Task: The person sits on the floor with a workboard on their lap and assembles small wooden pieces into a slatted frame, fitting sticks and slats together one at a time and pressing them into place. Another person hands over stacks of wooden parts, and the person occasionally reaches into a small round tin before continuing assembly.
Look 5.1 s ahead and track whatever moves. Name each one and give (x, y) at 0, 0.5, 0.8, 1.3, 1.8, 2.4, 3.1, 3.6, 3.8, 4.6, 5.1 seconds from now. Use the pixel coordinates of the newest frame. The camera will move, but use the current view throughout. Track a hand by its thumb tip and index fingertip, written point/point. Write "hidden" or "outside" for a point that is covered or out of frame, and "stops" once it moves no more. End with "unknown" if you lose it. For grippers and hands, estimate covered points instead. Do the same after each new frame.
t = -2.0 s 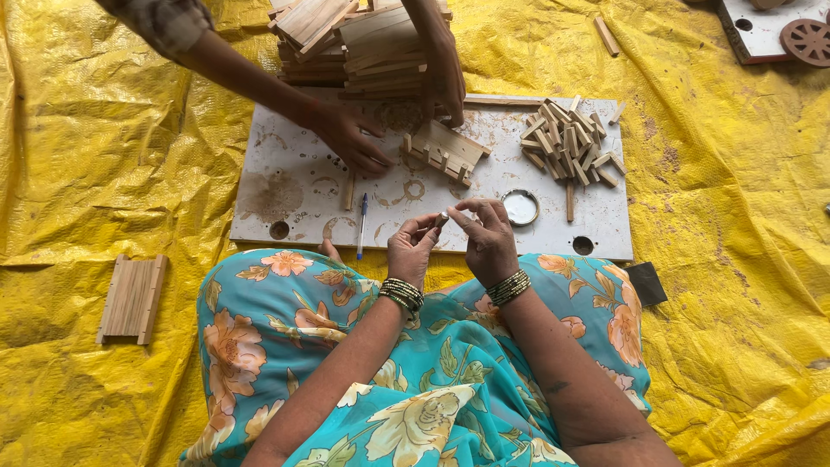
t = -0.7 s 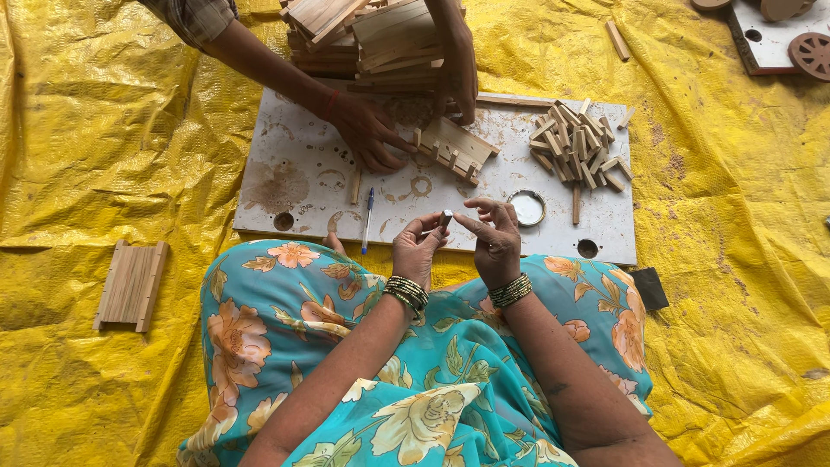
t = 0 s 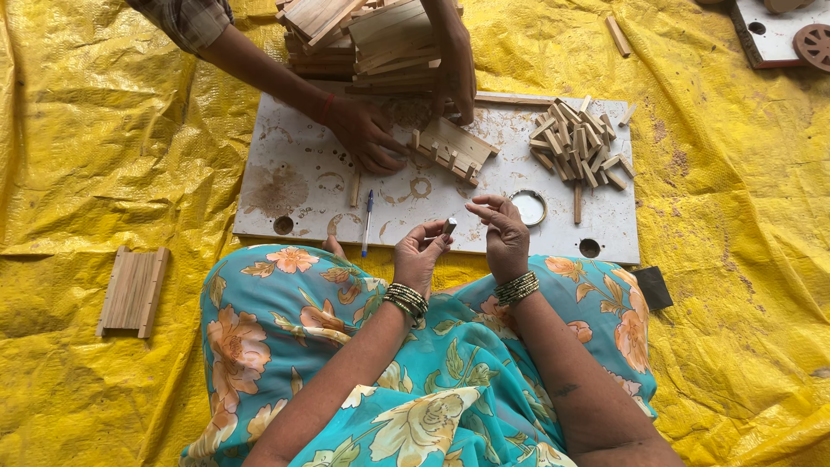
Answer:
short wooden stick: (447, 228) (445, 229) (445, 229) (427, 235) (427, 232) (541, 167) (544, 172) (530, 181) (522, 181) (503, 188) (510, 185)
left hand: (447, 236)/(447, 223) (443, 239)/(444, 226) (443, 240)/(444, 225) (424, 240)/(424, 227) (424, 239)/(422, 224) (408, 202)/(406, 193) (383, 208)/(383, 197) (323, 185)/(326, 181) (345, 188)/(345, 185) (430, 236)/(432, 216) (431, 239)/(432, 219)
right hand: (493, 224)/(468, 206) (483, 233)/(454, 214) (481, 236)/(451, 216) (461, 238)/(463, 199) (438, 247)/(440, 211) (538, 186)/(558, 161) (539, 191)/(559, 169) (526, 192)/(553, 171) (517, 192)/(545, 168) (501, 197)/(524, 172) (506, 197)/(531, 173)

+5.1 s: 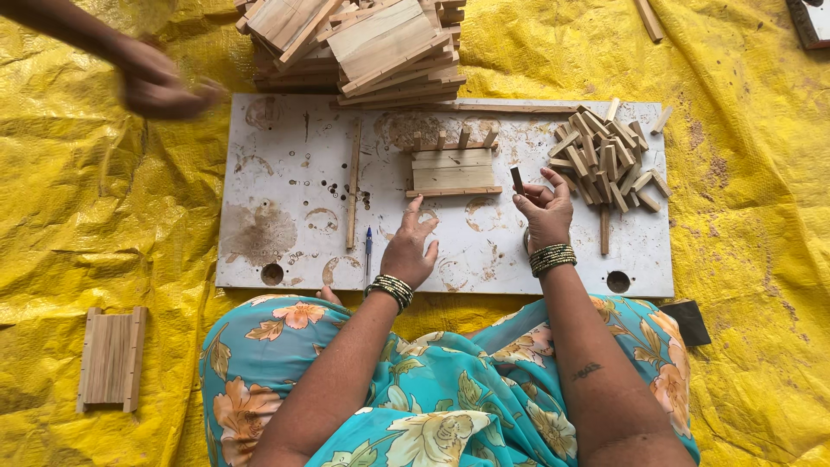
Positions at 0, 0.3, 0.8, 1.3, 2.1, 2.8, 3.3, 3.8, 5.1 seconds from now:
short wooden stick: (517, 180) (511, 179) (513, 183) (512, 190) (513, 200) (506, 205) stops
slatted wooden frame with upright pegs: (453, 169) (453, 169) (454, 171) (453, 182) (456, 187) stops
left hand: (434, 244)/(435, 221) (415, 219)/(407, 191) (416, 209)/(410, 186) (414, 215)/(410, 198) (418, 218)/(412, 204) (419, 218)/(414, 203) (424, 214)/(417, 202) stops
right hand: (514, 194)/(541, 166) (507, 190)/(534, 162) (505, 193)/(533, 165) (504, 201)/(531, 173) (522, 206)/(554, 165) (512, 207)/(539, 166) (511, 212)/(529, 172) (511, 212)/(525, 176) (509, 212)/(524, 189)

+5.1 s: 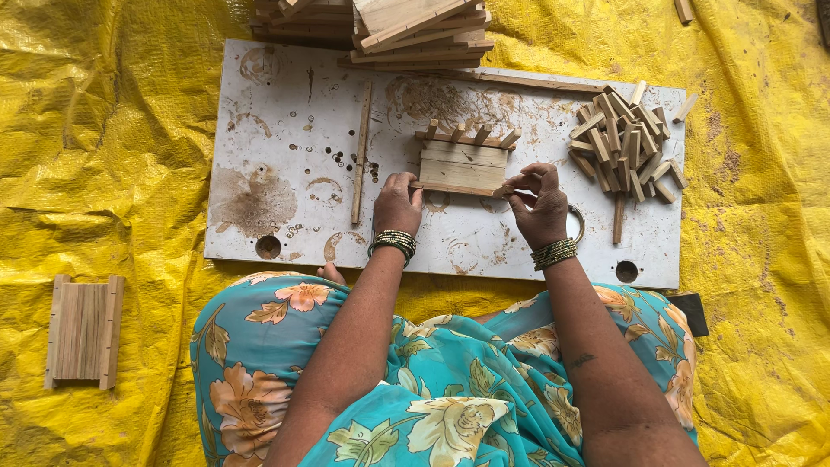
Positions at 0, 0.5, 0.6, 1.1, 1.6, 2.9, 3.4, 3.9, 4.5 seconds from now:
right hand: (507, 193)/(525, 171) (507, 193)/(525, 173) (507, 192)/(524, 173) (506, 191)/(524, 174) (506, 191)/(524, 174) (506, 196)/(522, 155) (530, 193)/(541, 148) (547, 188)/(561, 147) (620, 180)/(658, 151)

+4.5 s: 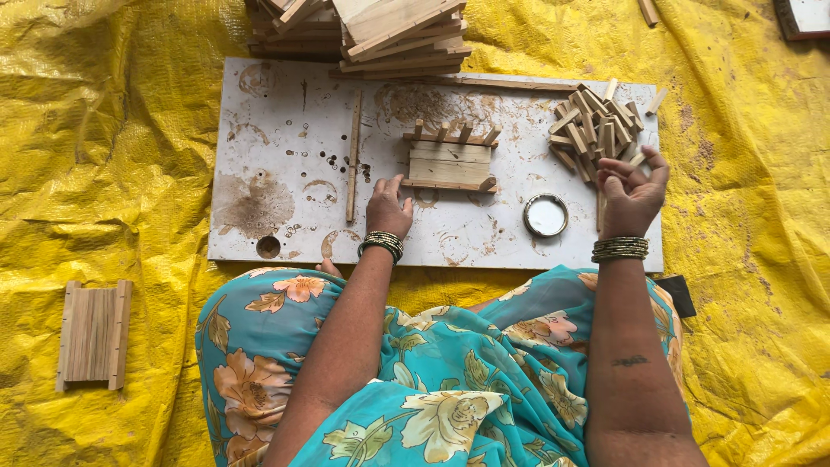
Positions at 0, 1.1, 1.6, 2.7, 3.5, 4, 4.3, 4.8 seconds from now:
left hand: (409, 198)/(401, 171) (408, 200)/(400, 173) (399, 188)/(386, 158) (362, 200)/(357, 184) (411, 216)/(406, 194) stops
right hand: (607, 178)/(641, 148) (508, 182)/(525, 151) (581, 172)/(608, 151) (520, 166)/(529, 144) (494, 190)/(499, 151) (495, 185)/(500, 158) stops

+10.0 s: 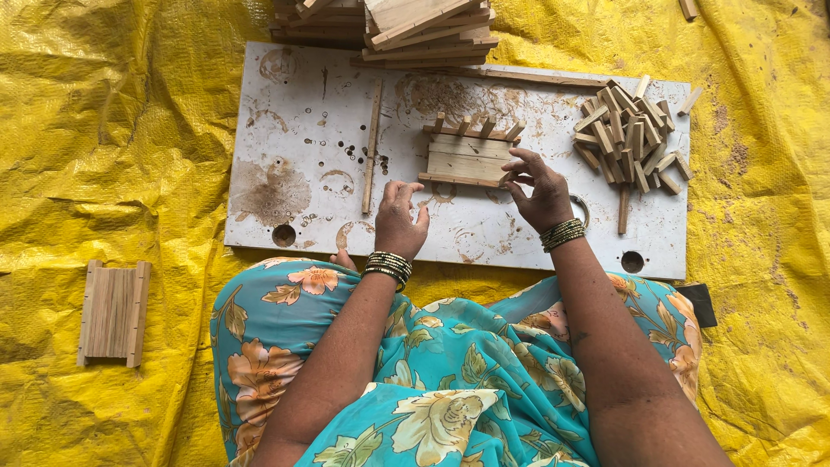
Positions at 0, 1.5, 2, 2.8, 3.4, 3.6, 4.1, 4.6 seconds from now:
short wooden stick: hidden hidden (544, 210) (468, 225) (480, 234) (485, 234) (483, 227) (485, 227)
left hand: (425, 210)/(421, 188) (405, 213)/(404, 192) (477, 236)/(479, 213) (474, 233)/(471, 225) (484, 241)/(482, 235) (485, 239)/(486, 232) (483, 233)/(486, 224) (484, 231)/(487, 222)
right hand: (505, 184)/(511, 150) (623, 186)/(655, 164) (541, 221)/(558, 190) (600, 225)/(580, 193) (596, 220)/(581, 193) (560, 229)/(555, 205) (525, 241)/(496, 222) (525, 237)/(493, 213)

